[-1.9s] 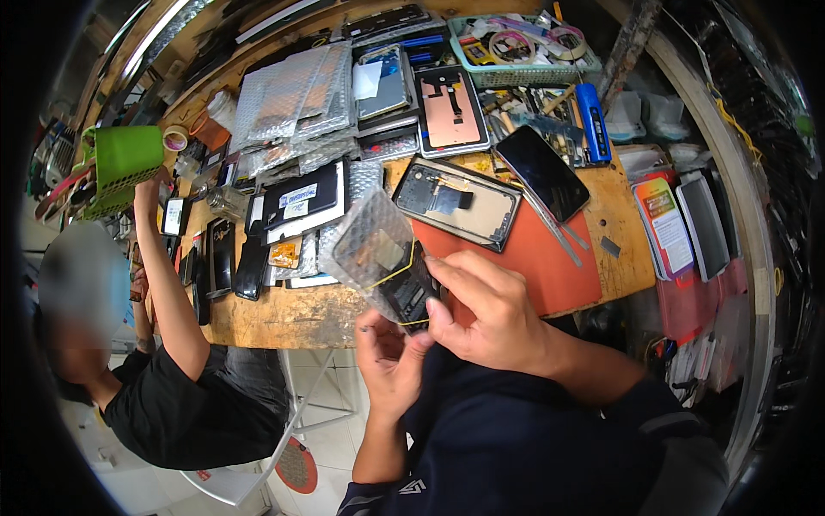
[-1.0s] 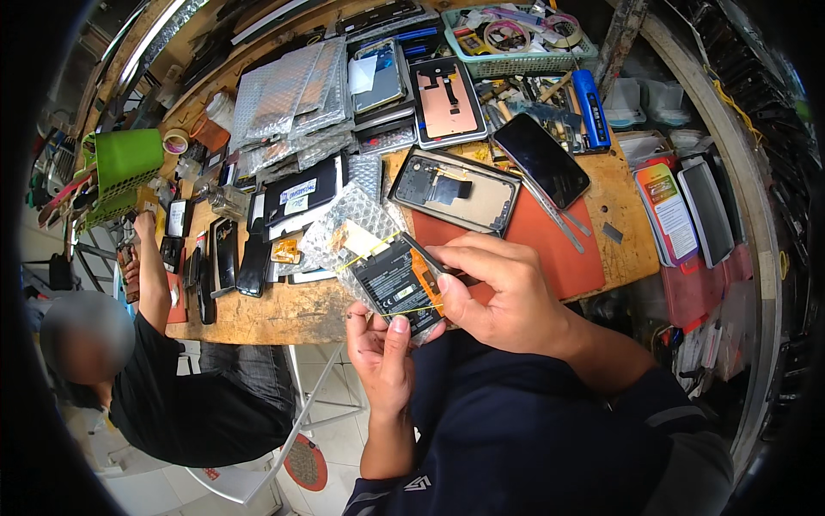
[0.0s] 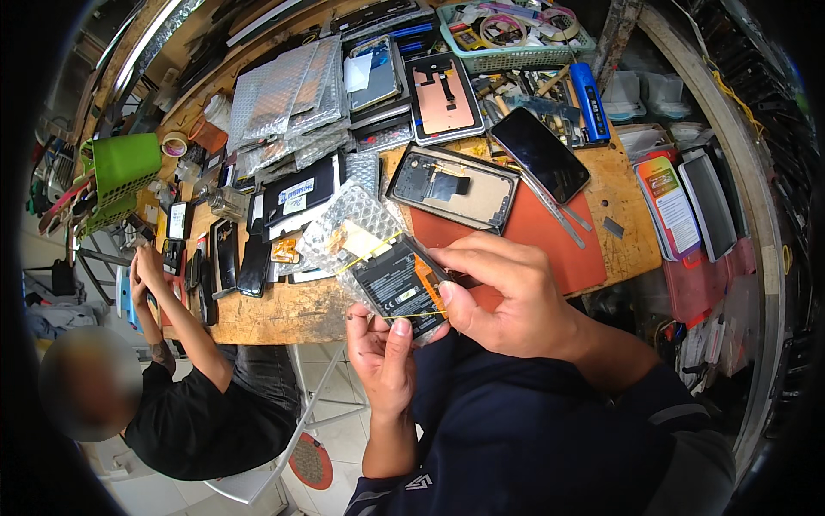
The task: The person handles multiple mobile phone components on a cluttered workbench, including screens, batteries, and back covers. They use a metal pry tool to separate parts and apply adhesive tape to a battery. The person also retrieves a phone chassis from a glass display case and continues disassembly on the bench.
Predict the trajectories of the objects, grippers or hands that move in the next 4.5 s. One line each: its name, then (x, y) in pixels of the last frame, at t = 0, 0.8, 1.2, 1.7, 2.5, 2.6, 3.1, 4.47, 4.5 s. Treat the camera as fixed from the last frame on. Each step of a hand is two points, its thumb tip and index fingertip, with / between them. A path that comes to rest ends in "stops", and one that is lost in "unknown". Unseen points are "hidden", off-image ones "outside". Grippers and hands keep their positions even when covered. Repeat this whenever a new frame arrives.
black phone battery with orange tab: (401, 283) (411, 283) (431, 282) (442, 270) (442, 292) (419, 297) (361, 197) (449, 147) (450, 148)
bubble wrap parts packet with rubber band: (358, 240) (372, 237) (410, 230) (451, 211) (506, 201) (516, 194) (449, 169) (483, 179) (483, 179)
left hand: (401, 321)/(379, 289) (412, 317)/(391, 288) (430, 311)/(416, 278) (422, 290)/(390, 265) (408, 289)/(402, 274) (384, 290)/(378, 269) (357, 223)/(337, 205) (442, 151)/(438, 138) unknown
right hand: (449, 290)/(437, 252) (455, 287)/(445, 252) (454, 277)/(461, 237) (462, 256)/(468, 204) (497, 204)/(522, 170) (501, 189)/(528, 156) (451, 175)/(448, 120) (466, 160)/(477, 160) (466, 160)/(477, 160)

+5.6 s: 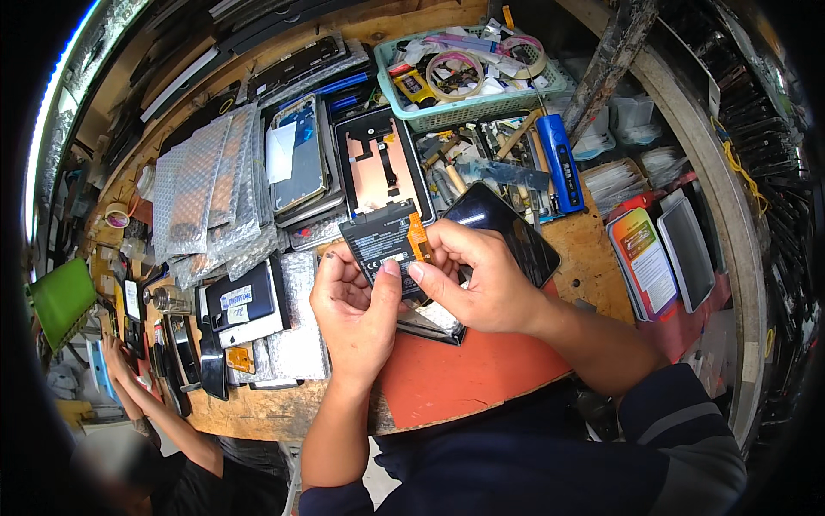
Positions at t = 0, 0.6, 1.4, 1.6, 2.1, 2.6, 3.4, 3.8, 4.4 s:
black phone battery with orange tab: (387, 250) (391, 250) (390, 249) (392, 250) (348, 275) (373, 270) (350, 301) (388, 270) (384, 271)
left hand: (392, 261)/(376, 246) (395, 260)/(381, 244) (394, 259)/(381, 245) (398, 258)/(371, 229) (267, 276)/(362, 207) (312, 254)/(346, 234) (263, 269)/(348, 203) (328, 249)/(364, 242) (339, 242)/(363, 262)
right hand: (414, 272)/(424, 266) (416, 271)/(424, 261) (416, 270)/(420, 259) (417, 269)/(423, 254) (406, 299)/(414, 293) (407, 305)/(413, 288) (391, 349)/(383, 280) (403, 285)/(409, 296) (401, 296)/(385, 277)

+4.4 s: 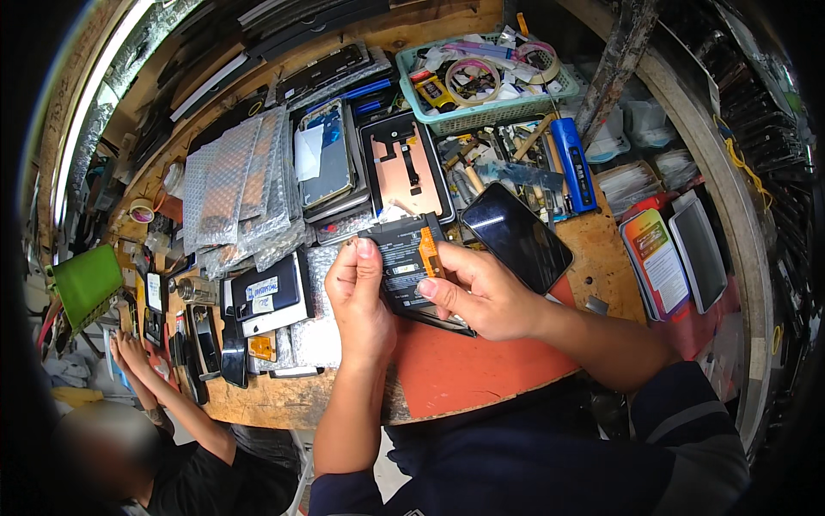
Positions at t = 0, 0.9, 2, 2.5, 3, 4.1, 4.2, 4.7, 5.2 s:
black phone battery with orange tab: (405, 264) (404, 264) (410, 256) (407, 254) (379, 256) (373, 281) (373, 311) (487, 368) (515, 363)
left hand: (363, 236)/(385, 255) (349, 243)/(379, 249) (399, 248)/(400, 250) (398, 247)/(398, 252) (380, 265)/(329, 219) (367, 239)/(340, 219) (376, 288)/(351, 256) (464, 367)/(443, 334) (460, 368)/(463, 360)
right hand: (421, 288)/(406, 271) (420, 286)/(422, 292) (425, 281)/(422, 281) (421, 283)/(445, 291) (402, 286)/(403, 268) (418, 263)/(424, 246) (495, 231)/(492, 216) (605, 287)/(604, 284) (601, 294)/(603, 293)

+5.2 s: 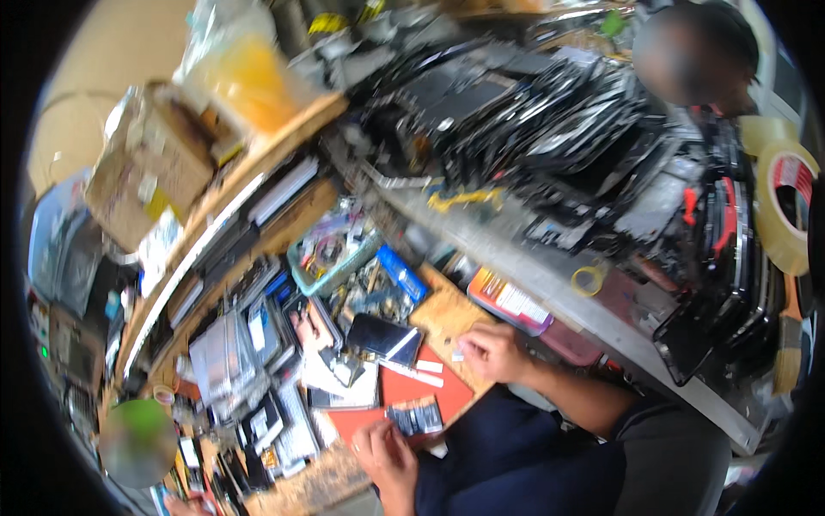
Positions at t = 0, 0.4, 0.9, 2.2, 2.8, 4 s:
white perforated folding chair: hidden hidden hidden (530, 480) (527, 479) (550, 489)
left hand: (391, 429)/(385, 421) (347, 449)/(361, 464) (373, 460)/(379, 468) (374, 485)/(380, 485) outside (523, 171)/(543, 133)
right hand: (465, 342)/(468, 341) (480, 333)/(478, 335) (492, 322)/(491, 323) outside outside (591, 513)/(614, 495)

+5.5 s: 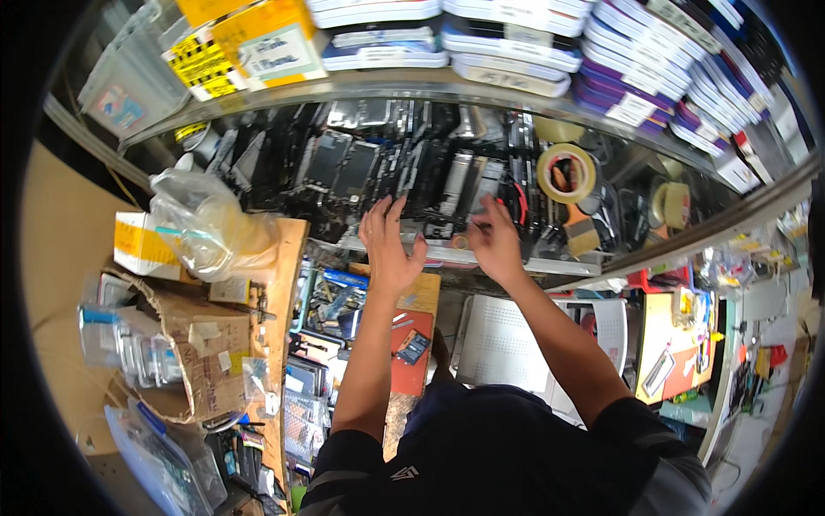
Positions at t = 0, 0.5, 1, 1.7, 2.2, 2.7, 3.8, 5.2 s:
bunch of phone screens and frames: hidden hidden hidden (254, 153) (352, 176) (484, 285) (484, 310) (471, 259)
left hand: (411, 233)/(394, 196) (360, 189)/(335, 165) (324, 164)/(297, 141) (264, 157)/(244, 160) (353, 195)/(340, 184) (480, 328)/(464, 301) (460, 353)/(455, 320) (321, 347)/(324, 358)
right hand: (473, 230)/(483, 197) (512, 380)/(512, 372) (533, 384)/(534, 380) (531, 389)/(531, 387) (507, 313)/(505, 300) (531, 285)/(508, 274) (536, 319)/(521, 298) (478, 276)/(474, 245)

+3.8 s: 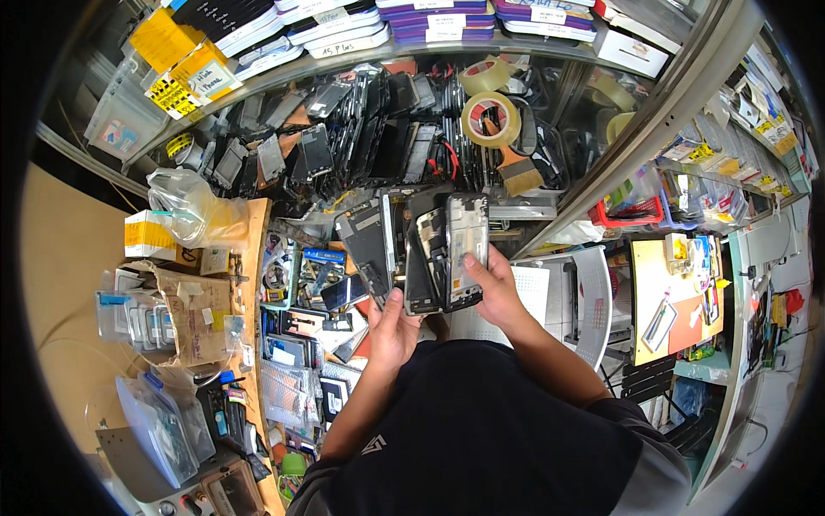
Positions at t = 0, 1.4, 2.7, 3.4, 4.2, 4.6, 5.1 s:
bunch of phone screens and frames: (415, 250) (409, 211) hidden hidden hidden hidden hidden
phone screen with gray metal back: (271, 157) (271, 157) (271, 157) (271, 157) (269, 151) (270, 148) (298, 124)
left hand: (396, 292)/(391, 263) (288, 301)/(290, 311) (274, 310)/(273, 325) (275, 304)/(274, 313) (339, 214)/(333, 205) (337, 204)/(318, 197) (375, 225)/(353, 208)
right hand: (468, 256)/(455, 238) (414, 224)/(414, 199) (288, 182)/(290, 158) (309, 186)/(312, 151) (304, 180)/(303, 152) (307, 178)/(304, 151) (328, 110)/(327, 107)

